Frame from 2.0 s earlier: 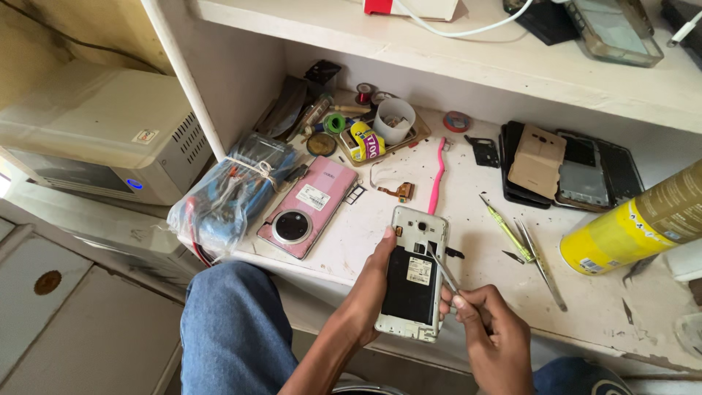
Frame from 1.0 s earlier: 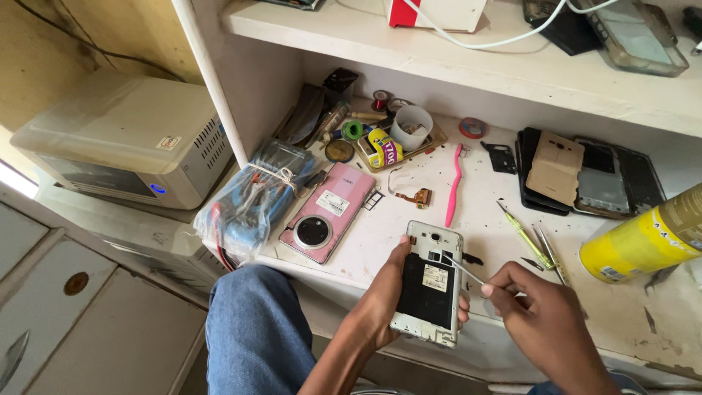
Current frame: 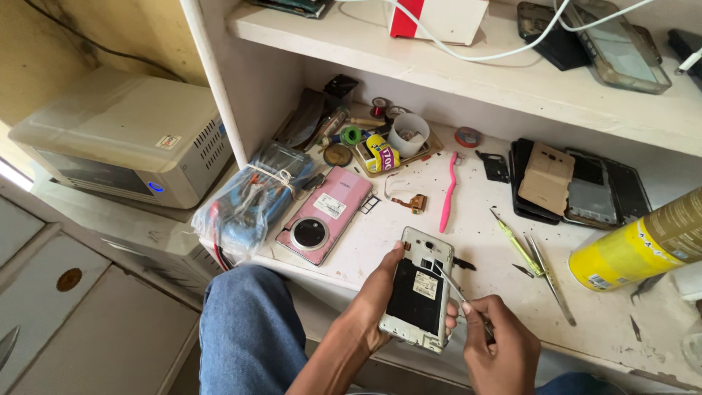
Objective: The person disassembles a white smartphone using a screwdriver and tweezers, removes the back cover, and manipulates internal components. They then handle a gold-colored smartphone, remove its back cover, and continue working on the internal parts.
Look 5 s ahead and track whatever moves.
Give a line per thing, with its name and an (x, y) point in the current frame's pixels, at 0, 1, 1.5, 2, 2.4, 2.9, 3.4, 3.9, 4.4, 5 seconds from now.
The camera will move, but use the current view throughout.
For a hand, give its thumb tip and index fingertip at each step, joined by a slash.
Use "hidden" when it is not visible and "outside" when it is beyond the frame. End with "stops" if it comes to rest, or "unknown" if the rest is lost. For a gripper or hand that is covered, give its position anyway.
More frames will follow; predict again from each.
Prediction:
white smartphone: (418, 290) (424, 279) (423, 280) (428, 281) (427, 281) (436, 286) (431, 286) (437, 288) (439, 292) (430, 282)
metal pry tool: (460, 296) (470, 306) (443, 297) (439, 297) (434, 299) (455, 289) (425, 300) (435, 300) (437, 311) (440, 336)
left hand: (399, 243)/(447, 277) (392, 241)/(447, 260) (389, 246)/(447, 267) (394, 249)/(439, 260) (393, 251)/(430, 255) (401, 251)/(444, 262) (397, 255)/(452, 281) (402, 256)/(443, 265) (406, 262)/(456, 277) (388, 243)/(458, 269)
right hand: (468, 309)/(472, 313) (496, 329)/(504, 327) (458, 319)/(463, 316) (451, 320)/(457, 316) (442, 314)/(448, 312) (469, 304)/(479, 305) (429, 320)/(433, 320) (437, 311)/(448, 319) (439, 321)/(447, 325) (447, 361)/(449, 360)

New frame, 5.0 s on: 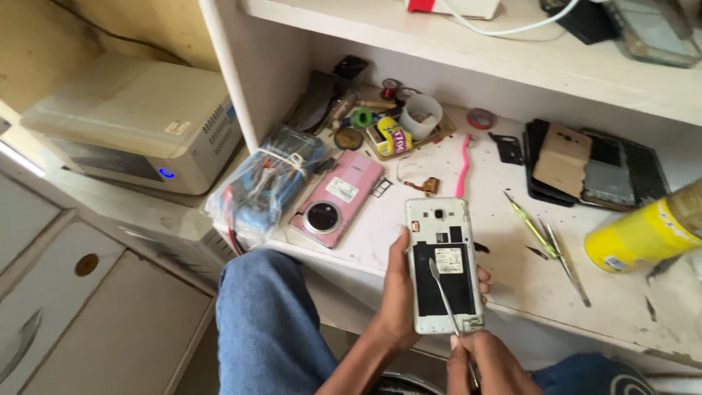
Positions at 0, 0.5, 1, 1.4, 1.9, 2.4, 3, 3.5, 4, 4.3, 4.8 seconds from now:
white smartphone: (443, 266) (442, 271) (440, 271) (430, 269) (426, 274) (426, 277) (422, 277) (417, 278) (419, 278) (413, 278) (421, 266)
metal pry tool: (452, 318) (532, 270) (490, 299) (473, 294) (464, 300) (462, 298) (460, 302) (455, 302) (461, 301) (459, 298) (494, 284)
left hand: (400, 227)/(471, 252) (400, 229)/(477, 256) (398, 239)/(455, 256) (391, 243)/(439, 249) (384, 245)/(430, 247) (382, 242)/(435, 246) (378, 241)/(433, 242) (377, 240)/(445, 246) (377, 237)/(435, 248) (375, 233)/(439, 244) (376, 228)/(443, 240)
right hand: (459, 342)/(461, 342) (534, 306)/(540, 303) (420, 332)/(483, 281) (416, 343)/(473, 289) (436, 327)/(474, 286) (458, 330)/(462, 299) (454, 330)/(458, 296) (452, 333)/(451, 295) (419, 333)/(458, 296) (444, 329)/(466, 305) (486, 324)/(501, 309)

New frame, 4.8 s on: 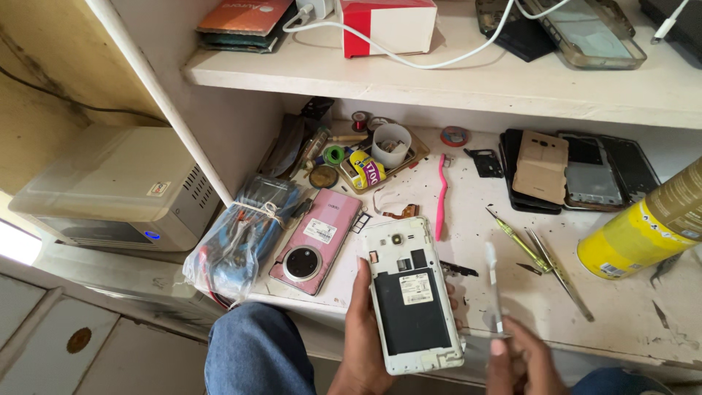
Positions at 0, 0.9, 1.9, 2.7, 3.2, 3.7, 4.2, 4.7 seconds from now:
white smartphone: (412, 296) (431, 312) (454, 314) (474, 286) (441, 288) (411, 288) (375, 299) (356, 285)
metal pry tool: (496, 302) (520, 292) stops
left hand: (361, 262)/(432, 266) (421, 285)/(413, 268) (424, 306)/(438, 296) (445, 345)/(451, 332) (432, 337)/(436, 323) (424, 341)/(422, 315) (382, 281)/(415, 286) (339, 253)/(389, 263)
right hand: (497, 344)/(511, 325) (518, 306)/(524, 293) (485, 333)/(475, 327) (488, 337)/(475, 332) (453, 354)/(449, 352) (443, 343)/(434, 332) (422, 347)/(406, 345) (467, 327)/(457, 322)

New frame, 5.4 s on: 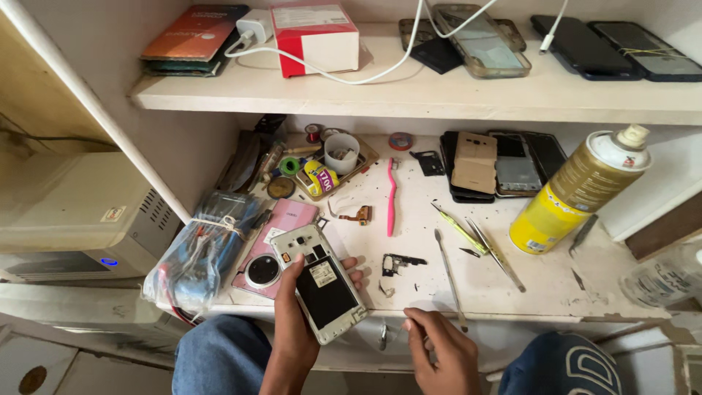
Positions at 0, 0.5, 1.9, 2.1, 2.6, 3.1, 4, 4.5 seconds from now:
white smartphone: (318, 283) (319, 282) (316, 290) (317, 291) (317, 298) (358, 339) (382, 355) (377, 358)
black plastic phone frame piece: (401, 262) (401, 262) (424, 253) (416, 261) (399, 267) stops
left hand: (295, 257)/(344, 256) (292, 256)/(342, 253) (289, 265)/(337, 261) (291, 265)/(342, 263) (296, 276)/(347, 276) (327, 309)/(368, 318) (367, 323)/(381, 312) (364, 331)/(375, 318)
right hand: (410, 325)/(410, 312) (400, 288)/(414, 256) (445, 267)/(443, 267) (435, 273)/(435, 267) (416, 292)/(409, 289) (400, 319)/(389, 313) (432, 371)/(437, 358) (437, 373)/(444, 360)

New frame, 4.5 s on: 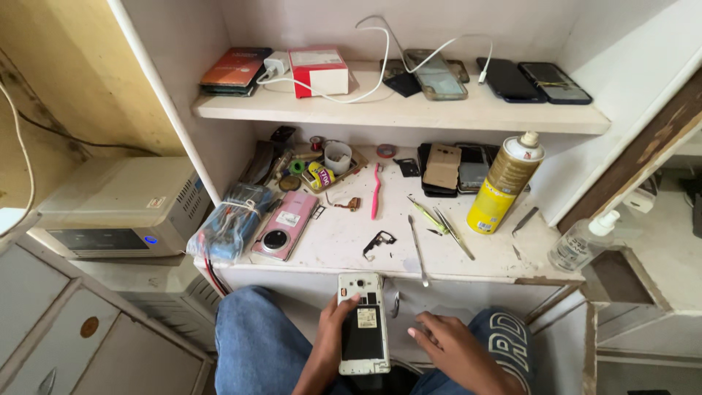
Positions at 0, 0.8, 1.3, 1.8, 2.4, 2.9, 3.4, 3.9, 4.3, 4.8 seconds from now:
white smartphone: (363, 323) (385, 310) (384, 302) (355, 304) (366, 309) (368, 306) (384, 314) (393, 321) (394, 323) (329, 307)
gold phone back cover: (442, 166) (442, 166) (442, 166) (442, 166) (434, 172) (368, 312) (383, 312) (391, 317) (392, 320) (328, 304)
left hand: (353, 299)/(363, 293) (370, 305)/(372, 289) (372, 298)/(373, 286) (360, 305)/(365, 280) (346, 299)/(377, 291) (369, 303)/(376, 289) (376, 301)/(392, 293) (397, 321)/(407, 301) (396, 347)/(395, 312) (335, 320)/(326, 305)
right hand: (411, 334)/(418, 326) (407, 330)/(399, 329) (396, 321)/(390, 316) (426, 182)/(445, 162) (451, 197)/(451, 172) (398, 339)/(403, 328) (400, 346)/(402, 346) (409, 288)/(406, 281) (415, 273)/(414, 266) (389, 253)/(391, 249)

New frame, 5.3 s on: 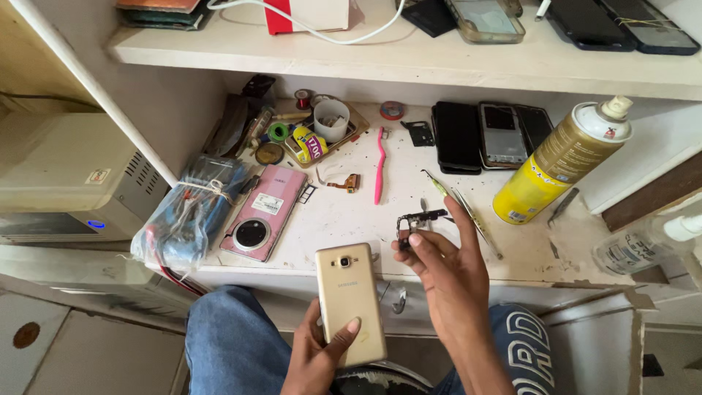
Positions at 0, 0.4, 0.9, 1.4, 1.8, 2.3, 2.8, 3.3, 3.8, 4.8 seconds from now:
white smartphone: (351, 305) (353, 305) (354, 304) (357, 303) (371, 295) (364, 283) (370, 274) (379, 270) (378, 264) (673, 38)
gold phone back cover: (351, 305) (353, 305) (354, 304) (357, 303) (371, 295) (364, 283) (370, 274) (379, 270) (378, 264) (671, 38)
black plastic phone frame piece: (419, 223) (423, 226) (423, 236) (401, 201) stops
left hand: (356, 324)/(348, 297) (358, 324)/(351, 296) (360, 323)/(351, 295) (366, 323)/(356, 292) (378, 340)/(372, 302) (365, 329)/(360, 296) (350, 320)/(358, 307) (350, 315)/(360, 299) (355, 317)/(365, 302) (360, 302)/(369, 284)
right hand: (418, 243)/(441, 201) (417, 242)/(442, 205) (428, 248)/(438, 240) (397, 240)/(405, 216) (401, 255)/(397, 254) (389, 326)/(382, 312) (393, 327)/(391, 322) (393, 326)/(398, 327) (407, 304)/(397, 293) outside

